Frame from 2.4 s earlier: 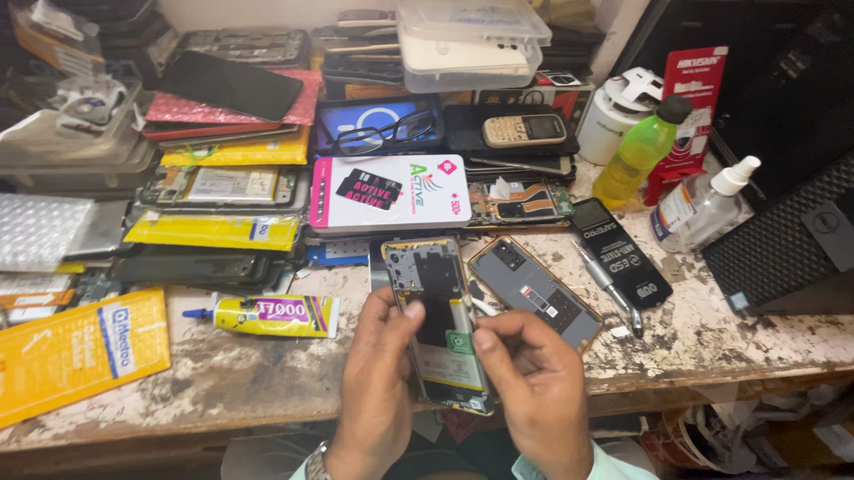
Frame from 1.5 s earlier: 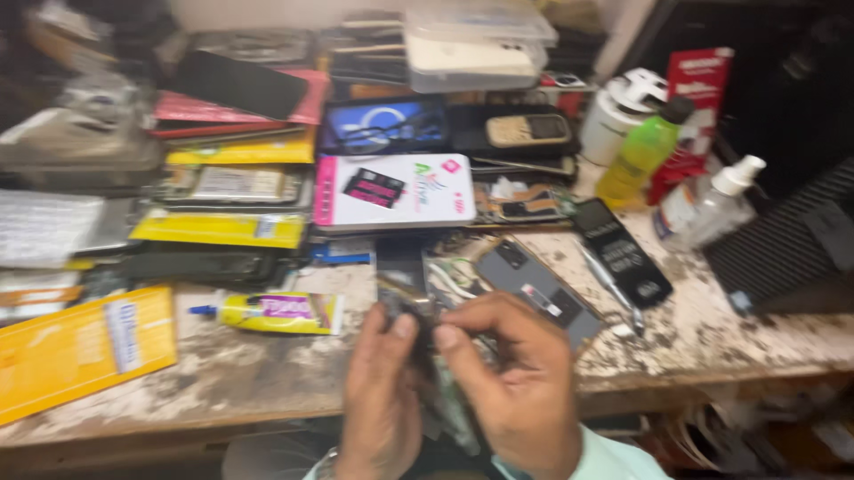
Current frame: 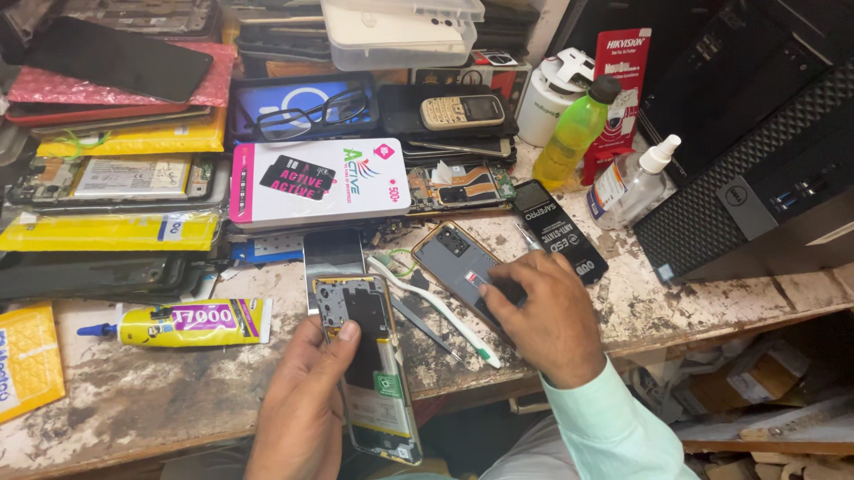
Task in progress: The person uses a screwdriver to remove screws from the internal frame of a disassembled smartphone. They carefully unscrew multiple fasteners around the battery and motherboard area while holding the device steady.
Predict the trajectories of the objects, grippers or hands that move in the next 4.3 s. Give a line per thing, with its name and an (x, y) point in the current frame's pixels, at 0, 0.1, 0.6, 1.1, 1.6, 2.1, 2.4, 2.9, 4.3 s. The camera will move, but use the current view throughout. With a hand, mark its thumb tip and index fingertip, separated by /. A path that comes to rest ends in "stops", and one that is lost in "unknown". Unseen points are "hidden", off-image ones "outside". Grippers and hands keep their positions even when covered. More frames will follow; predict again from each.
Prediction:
opened smartphone with exposed battery: (370, 367) (368, 368) (377, 370) (381, 379) (378, 378) (377, 376) (374, 374) (361, 365) (347, 374)
small SIM tray: (476, 280) (475, 281) (467, 277) (471, 277) (465, 272) (459, 266) (428, 309) (381, 343) (371, 371)
left hand: (347, 331)/(358, 301) (349, 330)/(357, 304) (359, 338)/(366, 309) (366, 345)/(358, 309) (368, 354)/(366, 316) (373, 348)/(384, 329) (384, 349)/(391, 332) (380, 360)/(371, 354) (368, 378)/(363, 363)
right hand: (487, 290)/(496, 275) (485, 283)/(491, 271) (470, 282)/(481, 272) (478, 280)/(483, 273) (469, 282)/(476, 273) (467, 267)/(472, 260) (453, 311)/(450, 302) (418, 342)/(419, 329) (406, 358)/(402, 341)

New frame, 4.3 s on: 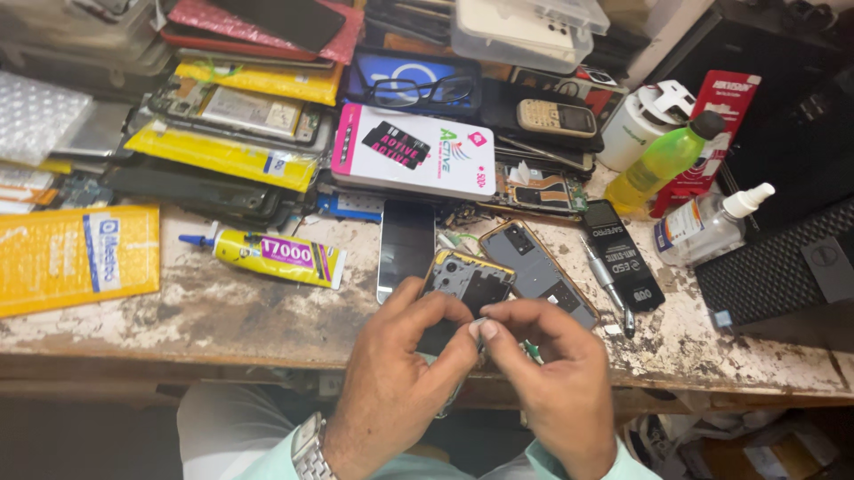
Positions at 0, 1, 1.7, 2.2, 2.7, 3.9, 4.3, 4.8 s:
opened smartphone with exposed battery: (451, 327) (461, 358) (456, 347) (450, 339) (465, 337) (418, 398) (407, 439) (411, 383)
small SIM tray: (478, 328) (523, 322) (509, 292) (513, 285) (525, 276) (563, 309) (441, 361) (544, 267)
red and white SIM card: hidden hidden hidden hidden (516, 282) hidden hidden (539, 274)
left hand: (473, 334)/(465, 321) (481, 354)/(469, 340) (471, 342)/(462, 331) (472, 331)/(457, 322) (483, 329)/(471, 324) (411, 377)/(424, 367) (396, 422)/(402, 420) (399, 367)/(402, 363)
right hand: (491, 331)/(488, 315) (533, 313)/(548, 304) (519, 300)/(535, 291) (528, 301)/(525, 282) (522, 286)/(537, 262) (557, 319)/(608, 278) (452, 379)/(434, 339) (544, 274)/(550, 252)

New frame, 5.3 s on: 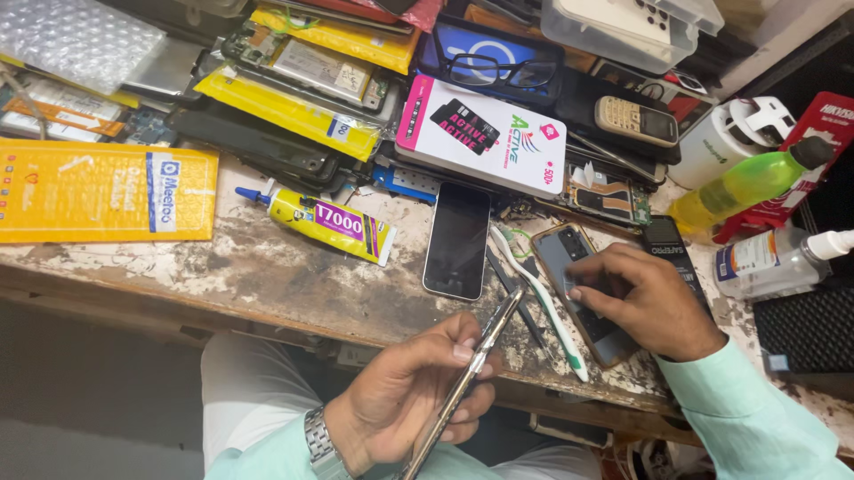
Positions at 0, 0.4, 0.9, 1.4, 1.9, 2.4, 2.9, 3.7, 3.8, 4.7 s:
opened smartphone with exposed battery: (464, 383) (469, 391) (459, 439) (452, 446) (456, 391) (471, 385) (466, 386) (443, 355) (448, 352) (474, 340)
small SIM tray: (570, 289) (573, 278) (573, 278) (573, 278) (573, 278) (589, 277) (593, 283) hidden hidden hidden
left hand: (463, 349)/(467, 345) (469, 357)/(469, 357) (476, 389)/(498, 381) (475, 389)/(491, 382) (449, 377)/(452, 366) (456, 375)/(458, 366) (467, 371)/(462, 356) (452, 336)/(449, 318) (457, 332)/(458, 314) (501, 336)/(501, 325)
right hand: (577, 299)/(574, 273) (593, 298)/(592, 273) (509, 402)/(515, 383) (503, 424)/(497, 391) (623, 294)/(627, 283) (594, 294)/(587, 258) (589, 299)/(596, 272) (617, 291)/(610, 279) (619, 297)/(609, 286) (612, 305)/(615, 302)

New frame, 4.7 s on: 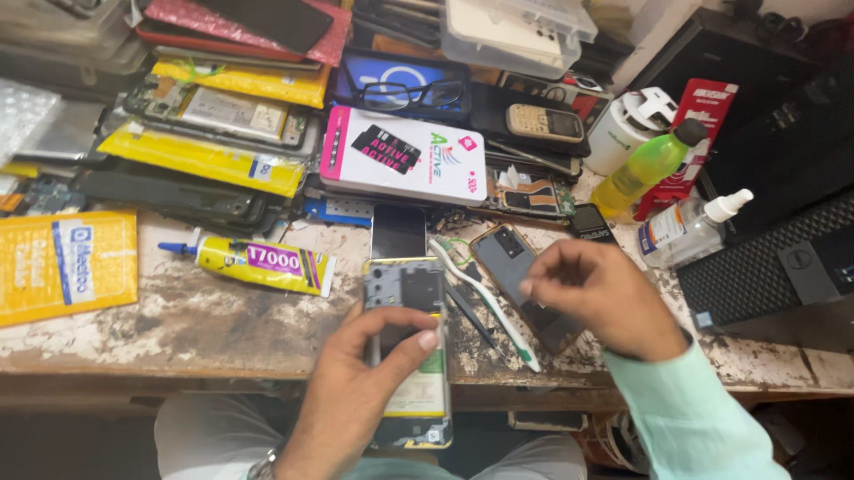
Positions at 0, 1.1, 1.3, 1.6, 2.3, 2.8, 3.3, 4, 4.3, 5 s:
opened smartphone with exposed battery: (407, 353) (405, 355) (404, 353) (401, 352) (405, 358) (400, 358) (403, 389) (429, 431) stops
small SIM tray: hidden (414, 317) (416, 314) (417, 316) (433, 329) (429, 334) (461, 318) (429, 379) (427, 373) hidden
red and white SIM card: hidden (470, 334) (462, 323) (463, 322) (449, 329) (440, 337) hidden hidden hidden hidden
left hand: (431, 343)/(431, 333) (423, 336)/(420, 344) (424, 335)/(419, 343) (426, 337)/(420, 340) (431, 349)/(427, 349) (425, 355)/(420, 345) (425, 362)/(426, 357) (412, 434)/(415, 418) stops
right hand: (531, 292)/(534, 288) (475, 346)/(460, 319) (481, 346)/(467, 337) (474, 345)/(474, 327) (456, 345)/(455, 333) (454, 354)/(440, 306) (487, 339)/(479, 306) (471, 382)/(459, 361) (472, 396)/(455, 375) (479, 407)/(448, 386)

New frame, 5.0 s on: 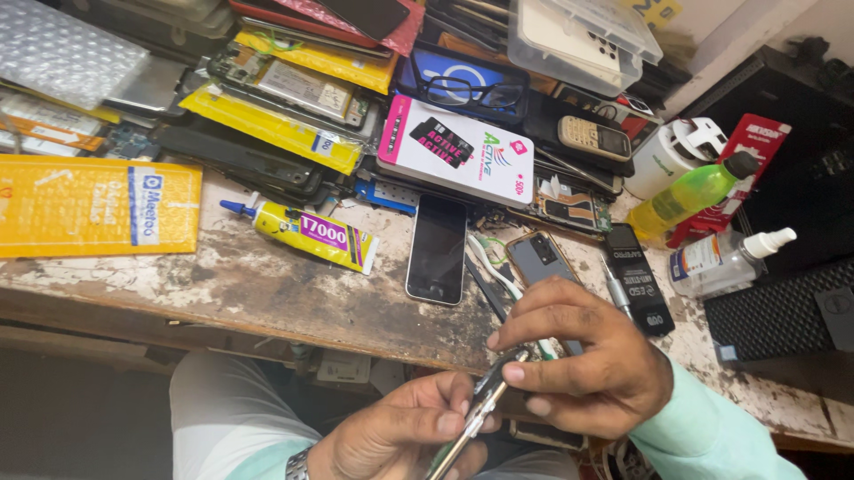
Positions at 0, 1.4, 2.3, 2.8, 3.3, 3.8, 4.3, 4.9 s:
opened smartphone with exposed battery: (474, 420) (473, 329) (487, 336) (488, 348) (487, 344) (492, 318) (485, 321) (502, 311)
left hand: (453, 417)/(459, 408) (444, 302)/(460, 277) (452, 308)/(472, 290) (456, 322)/(474, 296) (464, 319)/(484, 296) (456, 295)/(480, 284) (443, 297)/(476, 308) (452, 307)/(478, 314)
right hand: (527, 400)/(505, 375) (527, 351)/(512, 355) (536, 337)/(530, 342) (555, 313)/(539, 318) (557, 299)/(524, 288) (536, 309)/(519, 297) (533, 317)/(522, 303) (546, 310)/(537, 300)

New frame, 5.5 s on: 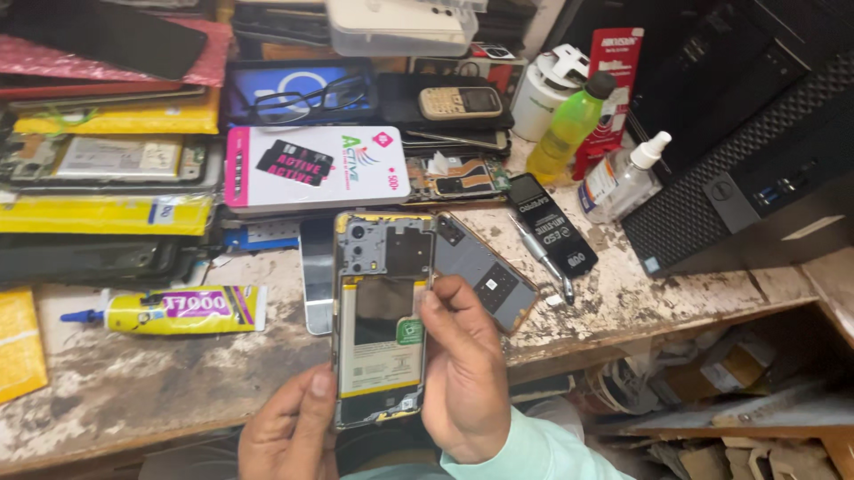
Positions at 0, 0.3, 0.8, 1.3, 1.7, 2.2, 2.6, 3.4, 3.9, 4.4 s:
opened smartphone with exposed battery: (382, 320) (395, 311) (386, 311) (359, 326) (337, 322) (363, 315) (348, 298) (328, 295) stops
silver precision screwdriver: (534, 247) (534, 247) (534, 247) (534, 247) (525, 245) (544, 235) (608, 280) (493, 356) (488, 358) (484, 347)
left hand: (322, 386)/(343, 364) (340, 405)/(339, 374) (363, 390)/(354, 314) (360, 412)/(357, 310) (343, 367)/(337, 301) (367, 361)/(370, 299) (367, 340)/(360, 286) (352, 333)/(344, 281) stops
right hand: (430, 299)/(428, 294) (444, 293)/(440, 290) (433, 291)/(428, 292) (432, 322)/(408, 297) (514, 254)/(527, 242) (534, 235)/(537, 226) (566, 289)/(567, 266) (459, 372)/(487, 352) (453, 374)/(475, 356) (454, 366)/(469, 339)

